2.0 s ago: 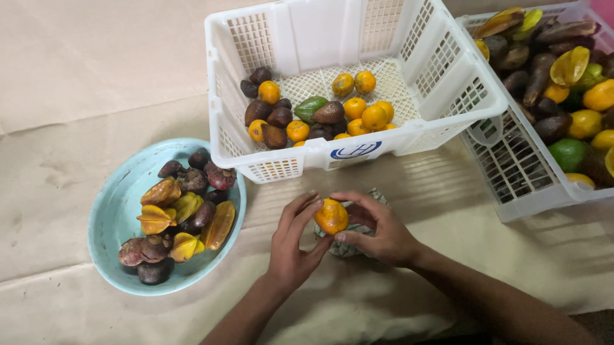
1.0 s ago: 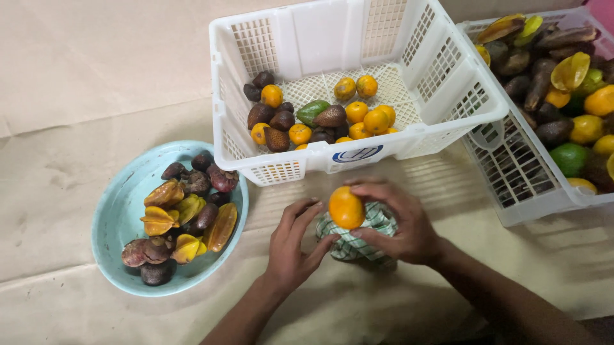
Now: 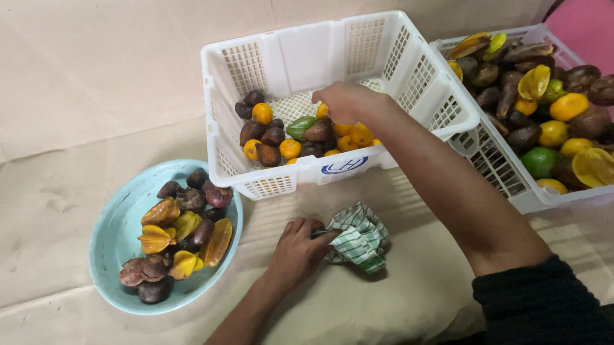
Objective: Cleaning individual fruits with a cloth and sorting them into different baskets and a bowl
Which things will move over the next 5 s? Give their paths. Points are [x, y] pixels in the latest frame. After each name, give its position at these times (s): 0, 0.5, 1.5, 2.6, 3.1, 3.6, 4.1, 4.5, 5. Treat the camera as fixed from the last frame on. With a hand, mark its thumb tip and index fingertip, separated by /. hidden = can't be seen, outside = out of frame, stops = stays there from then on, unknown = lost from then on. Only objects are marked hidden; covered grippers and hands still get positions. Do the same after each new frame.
dark brown snake fruit: [524, 137] [524, 137] hidden [422, 179] [308, 215] [308, 215] [314, 221] stops
left hand: [327, 246]/[339, 232] [329, 245]/[337, 230] [327, 251]/[334, 226] [337, 250]/[331, 221] [320, 228]/[301, 199] [312, 226]/[298, 205] [318, 234]/[307, 210] stops
right hand: [336, 108]/[315, 103] [337, 219]/[326, 208] [479, 136]/[478, 129] [440, 191]/[436, 171] [318, 220]/[314, 202] [321, 223]/[315, 203] [324, 226]/[319, 211] stops

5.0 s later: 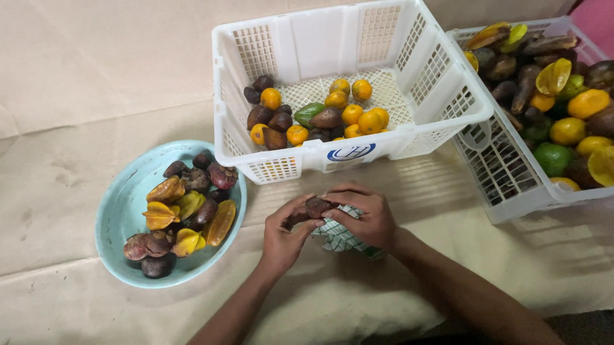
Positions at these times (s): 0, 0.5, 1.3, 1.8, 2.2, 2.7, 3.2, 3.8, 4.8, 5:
dark brown snake fruit: [317, 207] [317, 209] [301, 200] [300, 199] [301, 201] [316, 210] [318, 202] [321, 203] [315, 200] [314, 194]
left hand: [323, 220]/[314, 193] [324, 223]/[313, 197] [312, 213]/[296, 192] [312, 214]/[294, 191] [313, 215]/[296, 191] [325, 220]/[302, 206] [316, 218]/[303, 207] [323, 220]/[295, 203] [305, 210]/[299, 197] [309, 209]/[289, 184]
right hand: [325, 209]/[323, 200] [324, 212]/[321, 202] [328, 234]/[323, 196] [346, 215]/[341, 219] [327, 230]/[327, 191] [315, 224]/[314, 198] [324, 215]/[322, 188] [321, 219]/[321, 187] [316, 211]/[310, 187] [317, 203]/[312, 181]

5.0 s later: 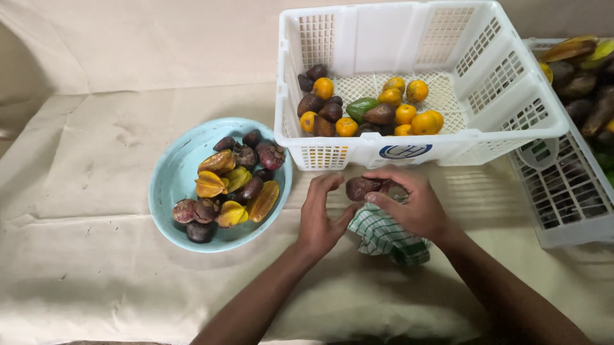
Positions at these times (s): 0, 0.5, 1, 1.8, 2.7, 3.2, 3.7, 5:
dark brown snake fruit: [363, 188] [250, 177] [239, 177] [244, 179] stops
small overripe brown banana: [599, 111] [599, 111] [599, 111] [599, 111] [599, 111] [599, 111] [607, 105] [395, 202]
left hand: [357, 201]/[341, 174] [364, 206]/[353, 182] [358, 214]/[352, 203] [367, 218]/[362, 215] [362, 222]/[363, 213] [370, 220]/[371, 212] [373, 222]/[370, 213] [369, 214]/[372, 190]
right hand: [368, 196]/[366, 174] [252, 185]/[245, 167] [238, 191]/[241, 174] [362, 205]/[364, 196] [366, 215]/[367, 204] [490, 161]/[485, 155] [582, 121]/outside [410, 212]/[401, 215]

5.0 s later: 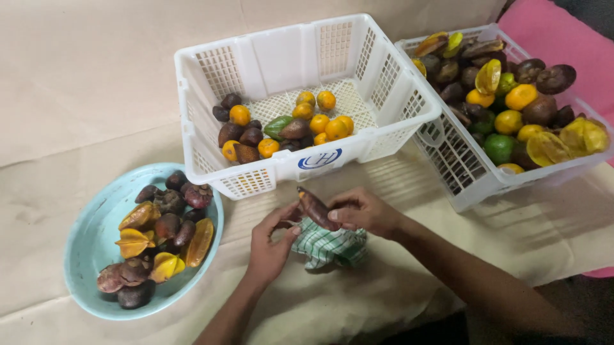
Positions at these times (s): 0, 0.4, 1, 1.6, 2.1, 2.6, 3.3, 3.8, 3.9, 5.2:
small overripe brown banana: [317, 209] [294, 212] [289, 213] [298, 219] [298, 224] [298, 221] [293, 217] [292, 210] [292, 209] [299, 209]
left hand: [299, 226]/[297, 202] [291, 217]/[289, 212] [294, 220]/[288, 201] [301, 227]/[294, 207] [299, 228]/[294, 211] [303, 230]/[295, 208] [299, 227]/[272, 197] [291, 222]/[277, 206] [291, 222]/[278, 208] [286, 220]/[273, 206]
right hand: [332, 214]/[326, 219] [305, 213]/[302, 219] [303, 217]/[303, 196] [303, 229]/[296, 206] [299, 233]/[296, 214] [303, 233]/[298, 208] [306, 222]/[305, 204] [306, 220]/[308, 184] [309, 212]/[309, 178] [311, 217]/[305, 196]

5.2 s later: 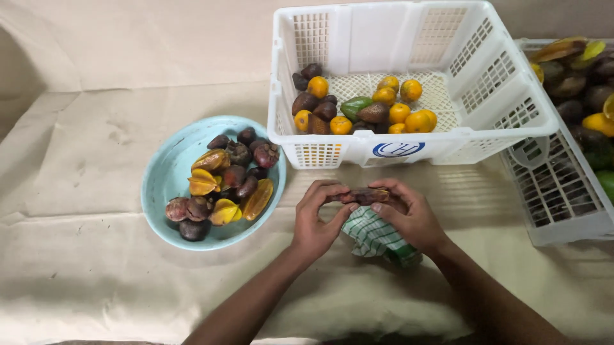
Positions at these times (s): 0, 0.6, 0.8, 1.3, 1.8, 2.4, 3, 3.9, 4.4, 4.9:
small overripe brown banana: [365, 196] [328, 183] [278, 177] [252, 163] stops
slender overripe brown banana: [590, 139] [590, 139] [590, 139] [590, 139] [590, 139] [590, 139] [590, 139] [579, 139] [575, 140] outside
left hand: [355, 203]/[346, 186] [335, 200]/[343, 192] [334, 199]/[342, 195] [340, 204]/[342, 204] [362, 219]/[359, 215] [363, 222]/[364, 212] [366, 223]/[367, 215] stops
right hand: [375, 207]/[373, 185] [335, 199]/[338, 172] [284, 189]/[289, 169] [256, 178]/[259, 163] [332, 191]/[331, 180] [361, 218]/[364, 205] [366, 220]/[368, 207] [572, 136]/[568, 130] [564, 144]/[581, 142] outside

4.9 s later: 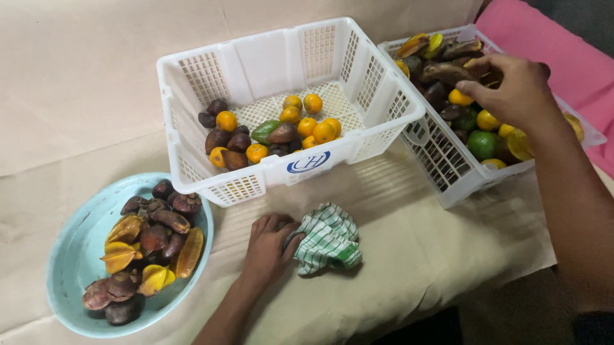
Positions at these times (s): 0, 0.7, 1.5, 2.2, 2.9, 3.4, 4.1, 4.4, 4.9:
slender overripe brown banana: [448, 73] [292, 214] [286, 228] [288, 230] [288, 231] [286, 220] [285, 227] [285, 222] [280, 219]
left hand: [303, 236]/[301, 226] [291, 230]/[283, 206] [296, 235]/[281, 217] [294, 234]/[281, 217] [291, 235]/[282, 219] [287, 234]/[269, 219] [288, 239]/[262, 224] [288, 235]/[262, 212] [275, 227]/[263, 219]
right hand: [462, 85]/[469, 68] [298, 226]/[282, 198] [291, 239]/[282, 219] [293, 242]/[286, 219] [293, 244]/[285, 223] [306, 221]/[297, 203] [305, 236]/[298, 211] [296, 224]/[297, 210] [294, 230]/[288, 207]

